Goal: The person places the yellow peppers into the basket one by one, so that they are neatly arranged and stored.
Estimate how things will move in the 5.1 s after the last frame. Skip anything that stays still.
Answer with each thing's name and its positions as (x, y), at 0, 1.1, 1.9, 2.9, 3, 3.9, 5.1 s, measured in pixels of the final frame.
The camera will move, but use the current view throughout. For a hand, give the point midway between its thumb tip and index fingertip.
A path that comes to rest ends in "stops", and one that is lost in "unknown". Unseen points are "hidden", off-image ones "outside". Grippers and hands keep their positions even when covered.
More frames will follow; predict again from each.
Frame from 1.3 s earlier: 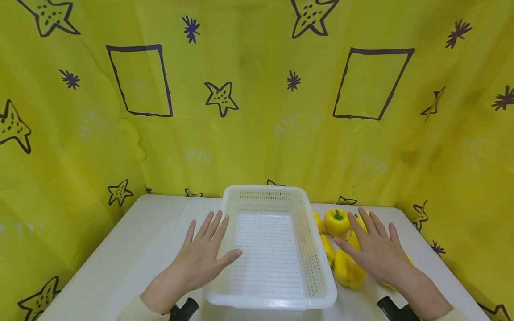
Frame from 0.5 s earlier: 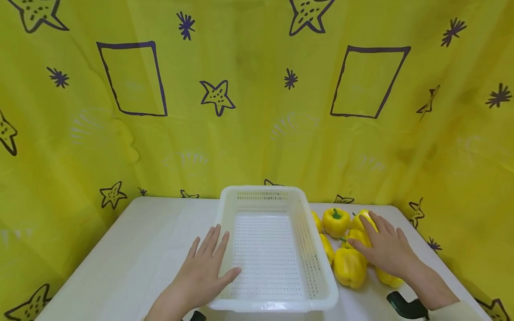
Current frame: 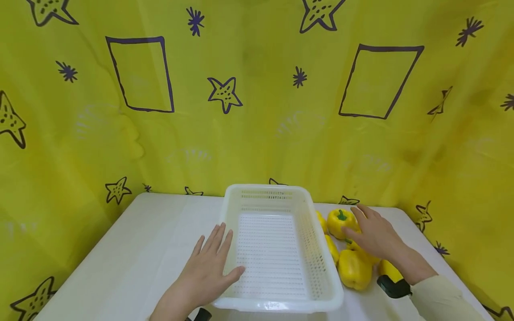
yellow bell pepper: (341, 223) (337, 223) (337, 225) (330, 207) (329, 204) (282, 198) (252, 220)
right hand: (351, 220) (337, 217) (337, 220) (328, 203) (326, 200) (282, 197) (251, 210)

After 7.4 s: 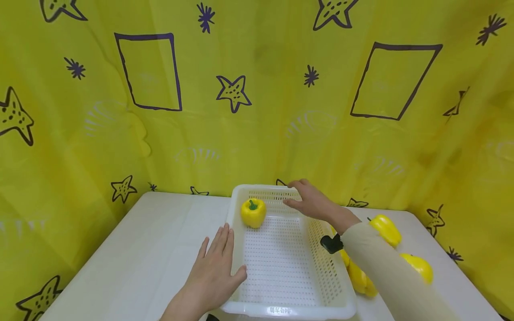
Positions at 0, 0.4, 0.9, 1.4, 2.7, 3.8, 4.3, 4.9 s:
right hand: (290, 195) (310, 193) (337, 192) (360, 202) (394, 229) (383, 228) (385, 219) (390, 219)

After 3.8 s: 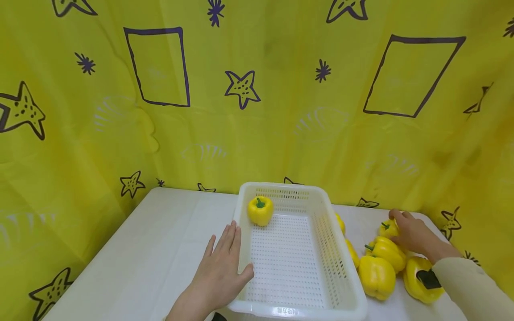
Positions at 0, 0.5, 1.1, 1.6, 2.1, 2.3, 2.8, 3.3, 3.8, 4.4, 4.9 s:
yellow bell pepper: (392, 229) (392, 225) (396, 226) (391, 214) (382, 206) (380, 205) (367, 198) (355, 194) (336, 194) (314, 196) (300, 201)
right hand: (395, 229) (397, 220) (402, 220) (393, 207) (380, 197) (377, 196) (365, 190) (352, 186) (336, 186) (312, 189) (300, 193)

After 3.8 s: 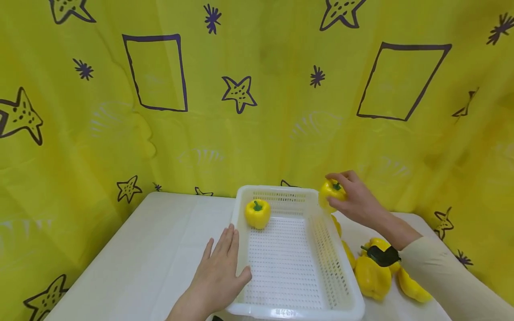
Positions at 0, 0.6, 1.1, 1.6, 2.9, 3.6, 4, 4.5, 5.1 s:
yellow bell pepper: (332, 195) (310, 198) (297, 203) (288, 207) (280, 214) stops
right hand: (331, 188) (309, 191) (297, 196) (288, 200) (280, 209) (283, 210) stops

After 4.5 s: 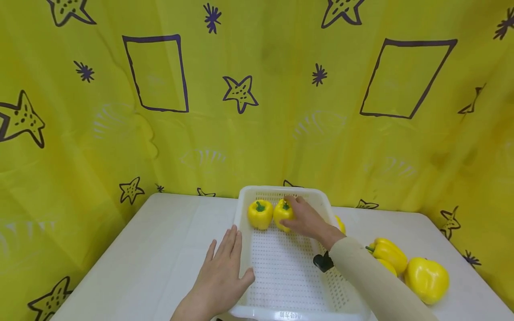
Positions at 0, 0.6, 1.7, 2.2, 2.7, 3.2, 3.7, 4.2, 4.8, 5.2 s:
right hand: (286, 210) (288, 211) (294, 210) (310, 204) (338, 207) (362, 208) (377, 226) (383, 248) (376, 246) (374, 245)

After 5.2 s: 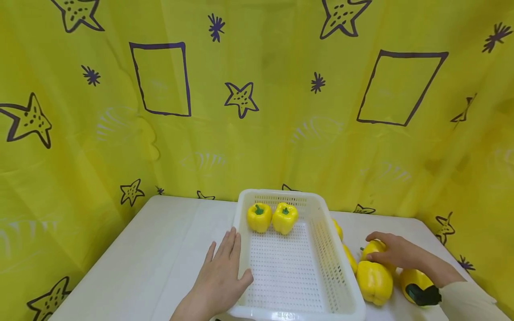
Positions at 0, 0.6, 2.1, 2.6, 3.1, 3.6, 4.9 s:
yellow bell pepper: (377, 254) (373, 250) (371, 247) (368, 244) (364, 224) (354, 209) (285, 218)
right hand: (371, 249) (367, 246) (369, 244) (369, 239) (365, 219) (356, 204) (287, 216)

